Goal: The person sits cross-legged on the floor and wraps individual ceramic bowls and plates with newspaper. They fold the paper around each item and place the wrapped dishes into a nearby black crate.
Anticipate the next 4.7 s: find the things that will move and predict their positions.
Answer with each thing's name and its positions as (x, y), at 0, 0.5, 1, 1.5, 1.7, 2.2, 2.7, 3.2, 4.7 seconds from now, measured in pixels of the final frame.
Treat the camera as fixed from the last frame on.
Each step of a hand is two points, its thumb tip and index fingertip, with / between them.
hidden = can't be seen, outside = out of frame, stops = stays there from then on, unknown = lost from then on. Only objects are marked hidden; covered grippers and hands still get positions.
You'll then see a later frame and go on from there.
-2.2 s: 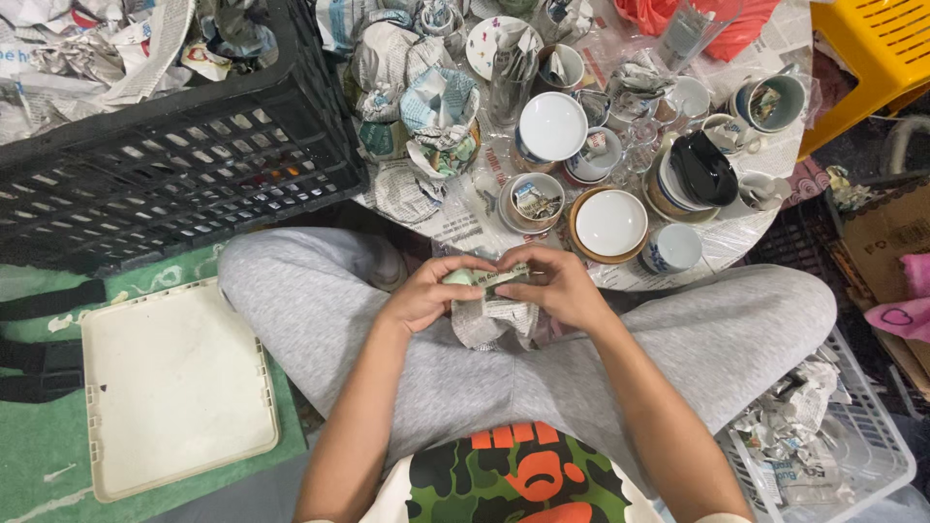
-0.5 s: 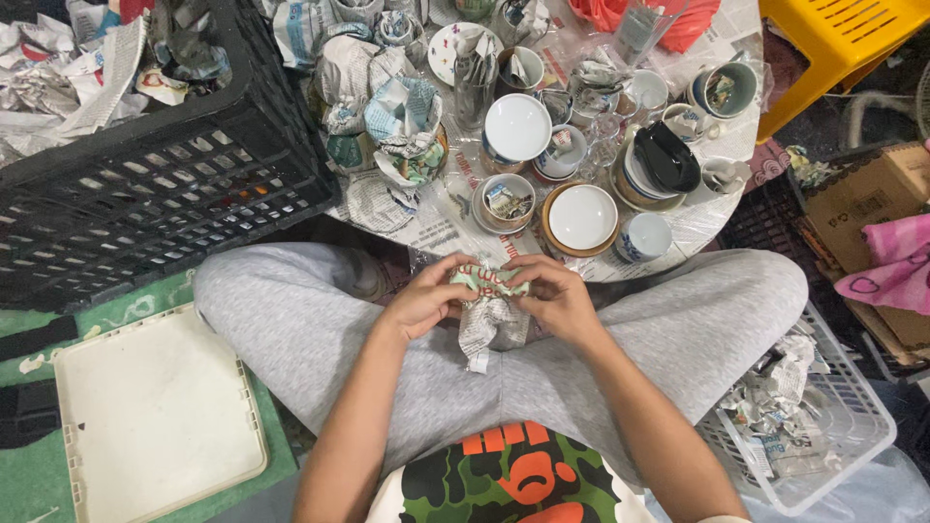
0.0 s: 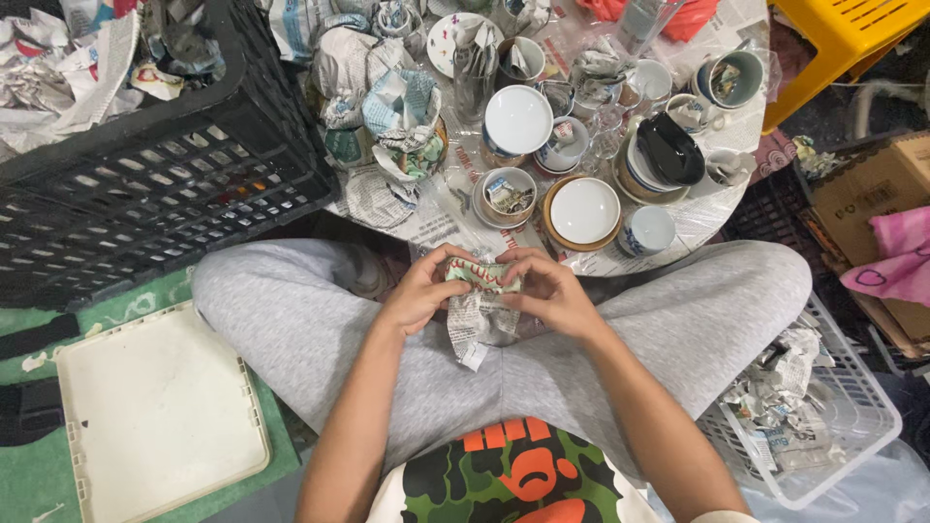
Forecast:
green-printed newspaper piece: (478, 298) (484, 298) (480, 304) (488, 294) (488, 295) (484, 289) (484, 284) (484, 288) (425, 62)
left hand: (469, 288)/(473, 261) (471, 276)/(474, 269) (471, 287)/(475, 272) (469, 283)/(475, 263) (458, 269)/(470, 257) (460, 285)/(475, 262) (466, 284)/(474, 267) (471, 298)/(474, 280) (402, 122)/(385, 101)
right hand: (505, 302)/(503, 284) (510, 294)/(505, 267) (509, 297)/(504, 275) (512, 290)/(503, 259) (510, 297)/(502, 266) (512, 292)/(504, 263) (508, 300)/(502, 278) (499, 294)/(492, 277) (398, 74)/(423, 40)

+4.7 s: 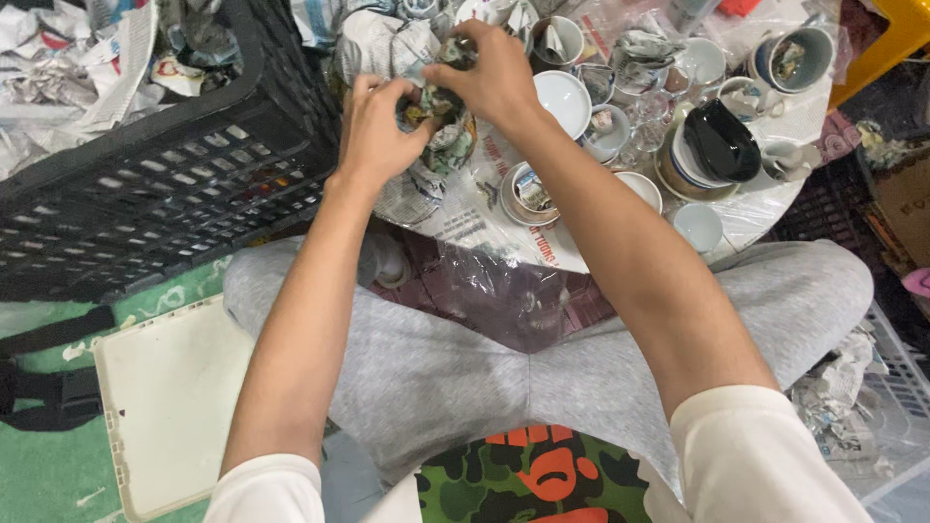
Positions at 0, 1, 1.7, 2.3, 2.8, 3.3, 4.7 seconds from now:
green-printed newspaper piece: (453, 61) (445, 93) stops
newspaper sheet with red and blue print: (530, 192) (530, 199) (545, 184) (538, 262) (546, 268) (544, 279) (503, 298)
left hand: (429, 124)/(411, 103) (515, 252)/(521, 235) (516, 258)/(519, 235) (517, 272)/(520, 231) (508, 260)/(510, 261) (516, 279)/(520, 246) (461, 231)/(464, 229)
right hand: (426, 75)/(452, 38) (557, 207)/(547, 203) (572, 174)/(576, 161) (579, 244)/(578, 238) (587, 244)/(597, 224) (585, 242)/(595, 212) (589, 280)/(593, 270)

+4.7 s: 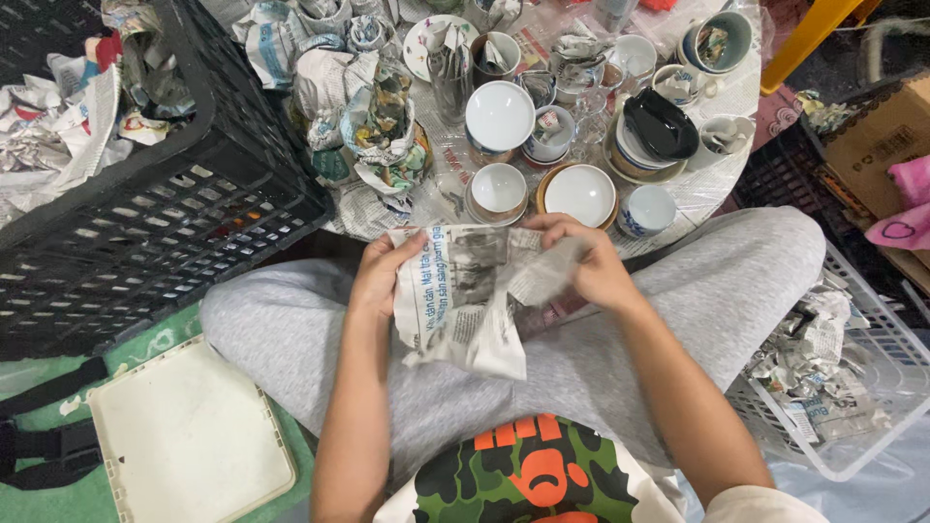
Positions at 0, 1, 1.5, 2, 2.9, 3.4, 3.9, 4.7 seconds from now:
newspaper sheet with red and blue print: (468, 295) (489, 320) (461, 293) (473, 284) (461, 290) (472, 292) stops
small ceramic cup with white inside: (498, 190) (498, 190) (498, 190) (494, 185) (462, 247) (457, 252) (459, 262) (454, 267)
left hand: (420, 236)/(424, 234) (495, 306)/(471, 282) (451, 274)/(467, 264) (452, 260)/(456, 219) (421, 249)/(453, 252) (451, 262)/(450, 239) (451, 265)/(445, 233) (461, 262)/(451, 243)
right hand: (545, 266)/(547, 256) (506, 250)/(503, 225) (506, 234)/(497, 209) (510, 232)/(506, 212) (483, 287)/(474, 271) (480, 292)/(466, 272) (488, 254)/(480, 235) (481, 263)/(476, 234)

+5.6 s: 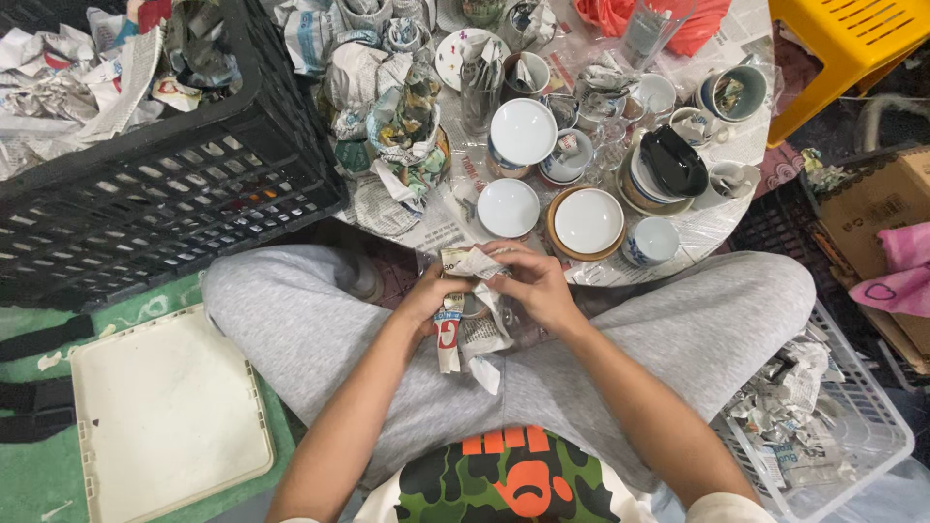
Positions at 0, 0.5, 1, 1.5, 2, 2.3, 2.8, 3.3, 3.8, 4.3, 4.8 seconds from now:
newspaper sheet with red and blue print: (469, 308) (467, 311) (482, 308) (489, 316) (477, 288) (474, 290) (483, 293) (463, 281) (460, 278) (486, 274) (477, 278)
left hand: (470, 283)/(472, 262) (442, 238)/(481, 248) (475, 287)/(487, 248) (484, 292)/(493, 263) (465, 261)/(470, 236) (461, 261)/(467, 237) (490, 289)/(486, 249) (463, 275)/(466, 246) (464, 275)/(457, 252) (453, 249)/(487, 241) (479, 286)/(483, 245)
right hand: (494, 283)/(487, 263) (495, 296)/(474, 275) (495, 271)/(500, 253) (490, 281)/(486, 261) (489, 286)/(496, 263) (501, 282)/(490, 255) (496, 274)/(514, 267) (505, 287)/(478, 262) (468, 299)/(471, 285) (495, 276)/(504, 234) (488, 276)/(498, 231)

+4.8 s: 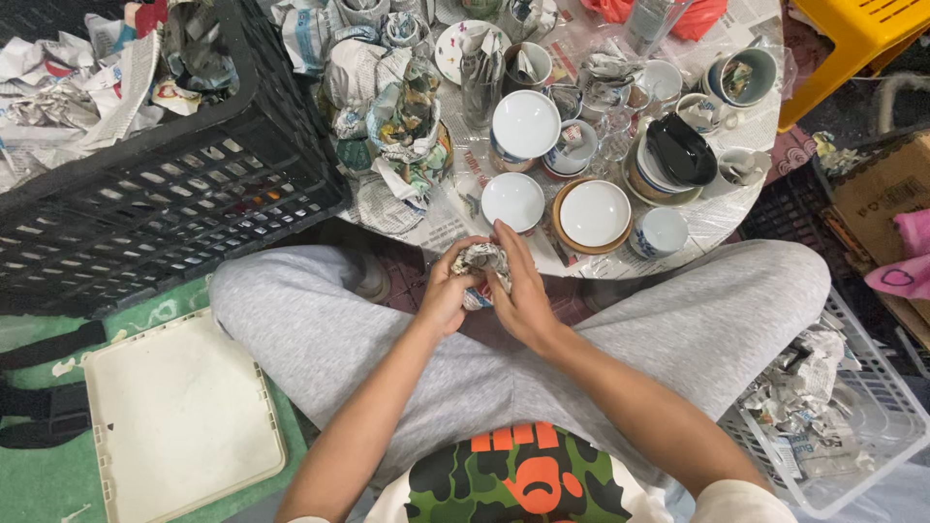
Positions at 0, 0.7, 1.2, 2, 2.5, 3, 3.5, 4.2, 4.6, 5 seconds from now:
newspaper sheet with red and blue print: (480, 272) (482, 278) (504, 272) (515, 277) (488, 281) (501, 276) (474, 242) (475, 92) outside (345, 20)
left hand: (482, 280)/(485, 239) (468, 268)/(487, 256) (469, 251)/(489, 251) (475, 261)/(502, 257) (462, 254)/(473, 275) (489, 251)/(476, 239) (479, 238)/(480, 221) (470, 87)/(468, 63) outside (373, 53)/outside
right hand: (490, 270)/(499, 224) (472, 293)/(480, 278) (525, 241)/(509, 252) (542, 242)/(531, 263) (502, 256)/(505, 274) (514, 244)/(533, 274) (479, 252)/(487, 257) (518, 134)/(526, 81) (483, 191)/(477, 169) (498, 209)/(493, 182)

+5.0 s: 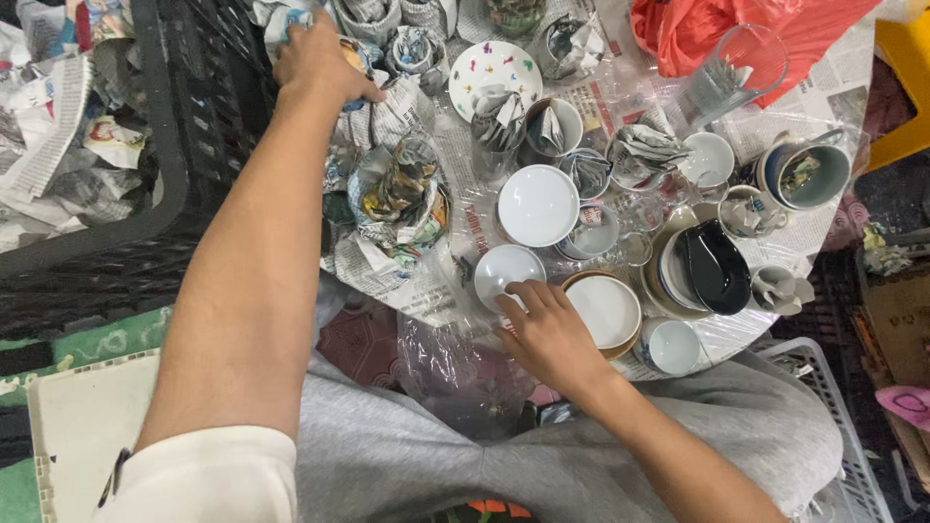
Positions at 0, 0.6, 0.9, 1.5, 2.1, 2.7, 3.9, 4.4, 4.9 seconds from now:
newspaper sheet with red and blue print: (346, 61) (343, 79) (341, 89) stops
newspaper sheet with blue headline: (497, 116) (497, 116) (497, 116) (497, 116) (510, 128) (520, 159) (504, 376) (496, 319) (461, 336)
left hand: (379, 98)/(314, 10) (461, 42)/outside (515, 312)/(506, 288) (498, 301)/(499, 301) (471, 359)/(466, 324) (451, 381)/(448, 350) (491, 429)/(460, 340) (425, 373)/(405, 330) (412, 366)/(410, 348)
right hand: (502, 334)/(500, 300) (514, 325)/(511, 304) (530, 365)/(530, 335) (572, 457)/(583, 427) (496, 199)/(508, 153) (582, 237)/(590, 219) (500, 453)/(511, 446) (601, 386)/(601, 367) (562, 400)/(588, 374)

